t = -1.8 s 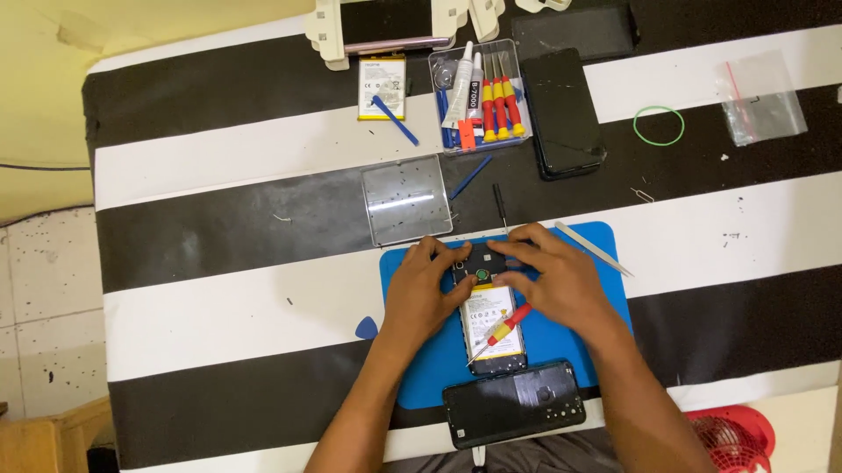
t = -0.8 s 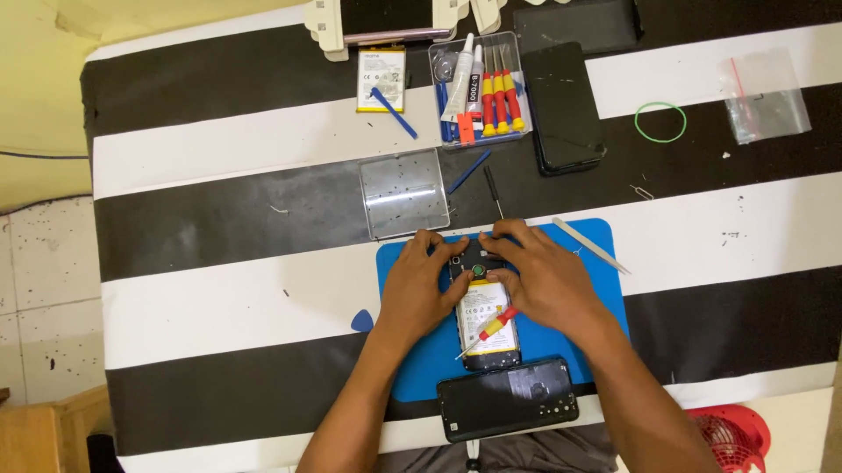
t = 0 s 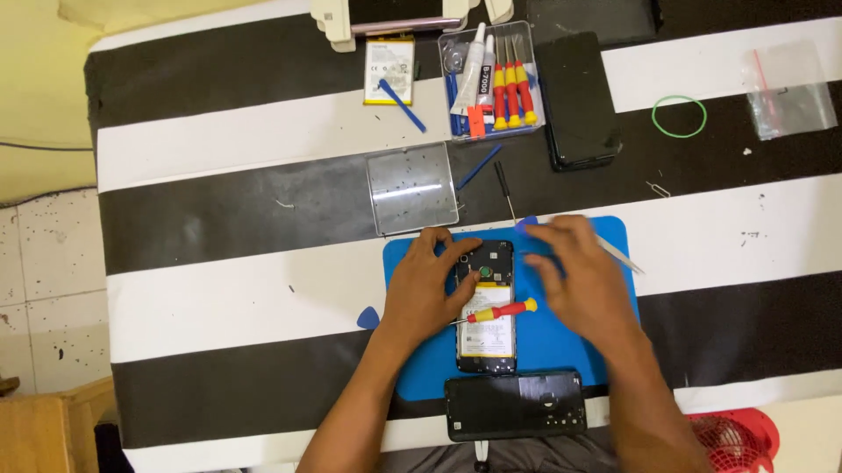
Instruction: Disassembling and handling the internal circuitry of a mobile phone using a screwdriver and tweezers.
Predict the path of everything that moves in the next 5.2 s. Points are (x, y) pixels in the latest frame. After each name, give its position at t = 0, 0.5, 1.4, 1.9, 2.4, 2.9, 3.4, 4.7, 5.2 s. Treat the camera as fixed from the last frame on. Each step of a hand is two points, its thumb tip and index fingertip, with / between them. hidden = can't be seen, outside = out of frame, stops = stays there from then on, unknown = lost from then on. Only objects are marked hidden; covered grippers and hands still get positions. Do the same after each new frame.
red and yellow screwdriver: (495, 313) (495, 321) (512, 181) (436, 238) (379, 231) (345, 221) (351, 216) (387, 244) (397, 246)
metal tweezers: hidden (557, 263) (557, 263) (563, 250) (570, 237) (497, 186) (489, 186) (566, 294) (554, 315)
left hand: (474, 275)/(478, 245) (476, 278)/(475, 246) (432, 251)/(438, 239) (451, 264)/(449, 255) (420, 242)/(404, 227) (411, 226)/(393, 218) (413, 226)/(395, 216) (429, 238)/(412, 225) (443, 248)/(425, 234)
right hand: (533, 259)/(528, 233) (519, 326)/(512, 306) (550, 180)/(578, 138) (499, 256)/(513, 198) (561, 254)/(558, 238) (465, 192)/(471, 186) (463, 187)/(467, 185) (542, 284)/(546, 287) (532, 296)/(533, 301)

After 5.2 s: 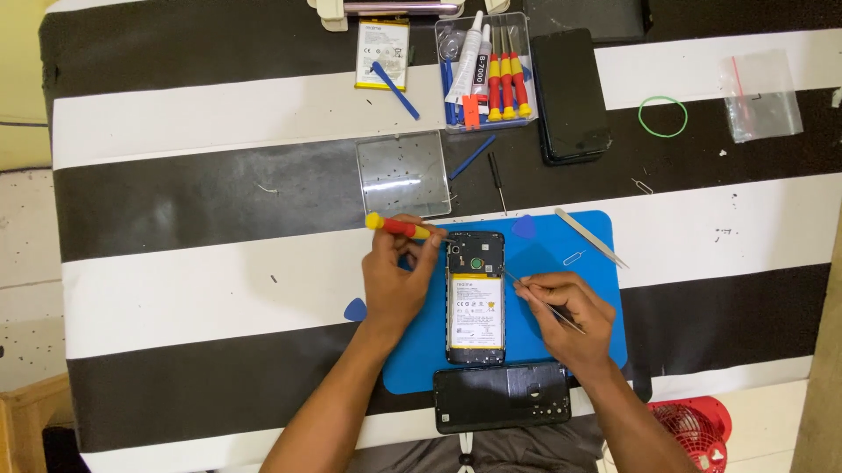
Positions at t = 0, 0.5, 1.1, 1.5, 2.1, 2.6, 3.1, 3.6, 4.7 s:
red and yellow screwdriver: (408, 230) (465, 258) (466, 258) (448, 249) (457, 249) (457, 250) (456, 250) (418, 226) (439, 233)
left hand: (437, 238)/(419, 224) (480, 270)/(473, 250) (482, 271)/(480, 257) (467, 250)/(471, 248) (488, 265)/(479, 248) (489, 270)/(484, 243) (483, 269)/(478, 247) (424, 241)/(415, 218) (467, 268)/(475, 233)

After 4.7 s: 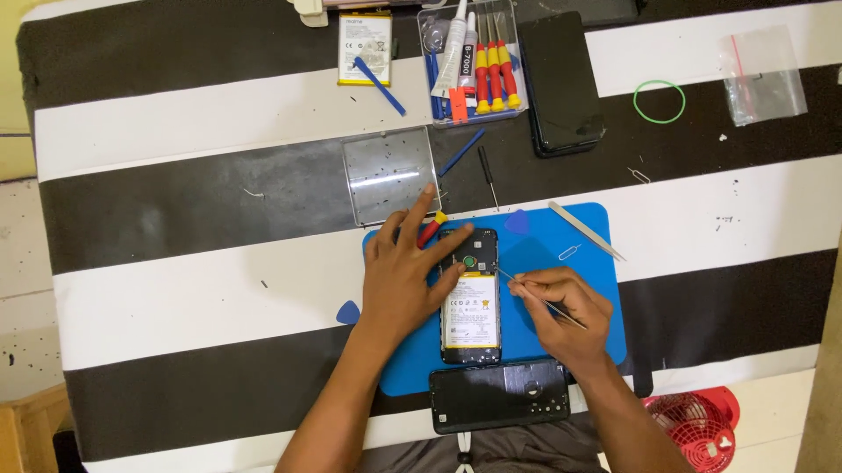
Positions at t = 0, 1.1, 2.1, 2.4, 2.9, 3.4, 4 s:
red and yellow screwdriver: (428, 233) (428, 233) (416, 244) (455, 243) (450, 242) (504, 276) (528, 244)
metal tweezers: (543, 300) (530, 311) (541, 274) (542, 276) (591, 267) (570, 251) (570, 251)
left hand: (459, 266)/(466, 230) (469, 267)/(470, 238) (411, 255)/(405, 238) (462, 254)/(458, 243) (453, 253)/(454, 235) (505, 299)/(508, 273) (472, 262)/(481, 238)
right hand: (518, 285)/(521, 289) (503, 291)/(504, 296) (516, 268)/(518, 276) (513, 270)/(520, 277) (563, 262)/(569, 276) (497, 286)/(498, 229) (529, 247)/(556, 212)

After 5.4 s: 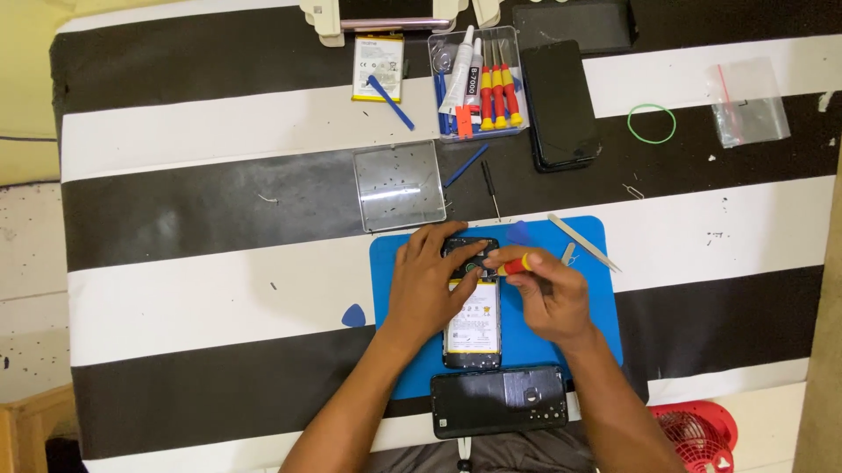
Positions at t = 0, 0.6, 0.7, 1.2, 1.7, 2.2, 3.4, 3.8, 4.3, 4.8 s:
red and yellow screwdriver: (513, 267) (518, 271) (513, 272) (520, 266) (519, 264) (518, 265) (512, 262) (503, 270) (515, 258) (575, 251)
left hand: (474, 270)/(482, 245) (466, 273)/(483, 248) (464, 277)/(482, 247) (448, 273)/(467, 240) (446, 274)/(469, 237) (441, 277)/(468, 238) (453, 272)/(467, 241) (453, 272)/(469, 240) (426, 267)/(447, 233) (436, 268)/(450, 246)
right hand: (510, 276)/(526, 248) (504, 281)/(538, 263) (507, 279)/(526, 263) (508, 275)/(542, 255) (515, 273)/(539, 253) (511, 272)/(543, 250) (508, 265)/(528, 242) (497, 271)/(512, 252) (503, 266)/(540, 234) (546, 263)/(623, 219)

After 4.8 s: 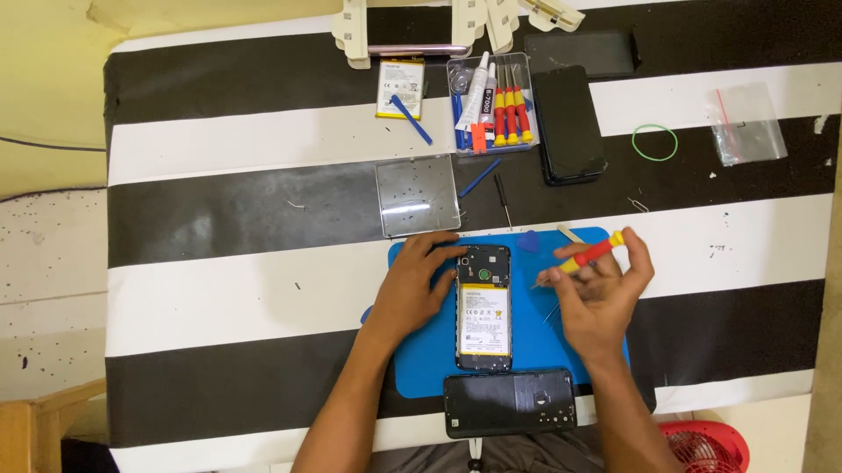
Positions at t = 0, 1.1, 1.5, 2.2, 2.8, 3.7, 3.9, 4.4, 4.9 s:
red and yellow screwdriver: (583, 258) (361, 219) (354, 217) (360, 213) stops
metal tweezers: (553, 311) (578, 276) (533, 231) (480, 200) stops
left hand: (451, 272)/(465, 251) (375, 221)/(352, 200) (369, 216)/(346, 201) (378, 212)/(356, 198) stops
right hand: (555, 269)/(627, 228) (552, 292)/(577, 307) (514, 244)/(524, 226) (461, 199)/(473, 206) (459, 203)/(473, 211) (465, 201)/(476, 207) stops

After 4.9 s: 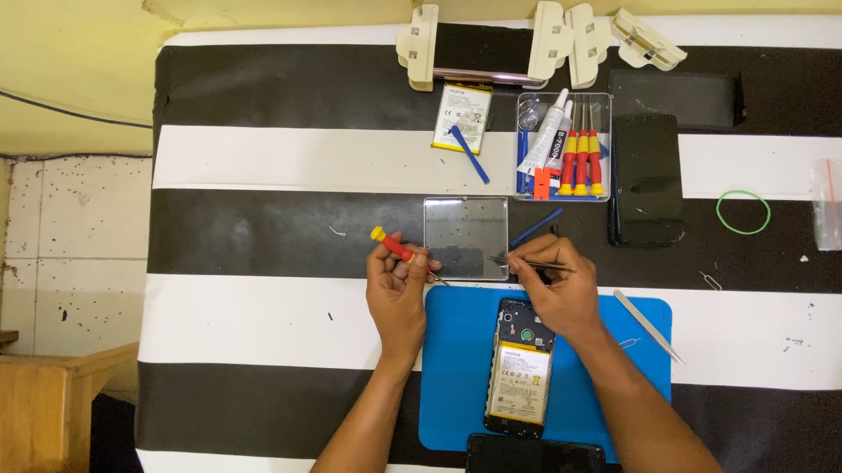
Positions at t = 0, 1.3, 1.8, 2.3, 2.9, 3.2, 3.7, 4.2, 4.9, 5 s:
red and yellow screwdriver: (404, 252) (406, 253) (416, 268) (441, 284) (475, 306) stops
metal tweezers: (535, 264) (537, 264) (579, 296) (639, 313) (586, 345) (580, 345) (581, 346) (583, 350) (581, 357) (581, 357)
left hand: (421, 256)/(401, 235) (422, 257)/(401, 234) (437, 273)/(416, 254) (461, 291)/(443, 270) (495, 316)/(475, 296) stops
right hand: (511, 255)/(525, 260) (515, 258)/(527, 264) (543, 282)/(561, 295) (630, 298)/(642, 313) (563, 336)/(577, 350) (558, 335)/(569, 349) (559, 336)/(571, 350) (560, 340)/(572, 351) (559, 351)/(573, 355) (559, 351)/(574, 357)

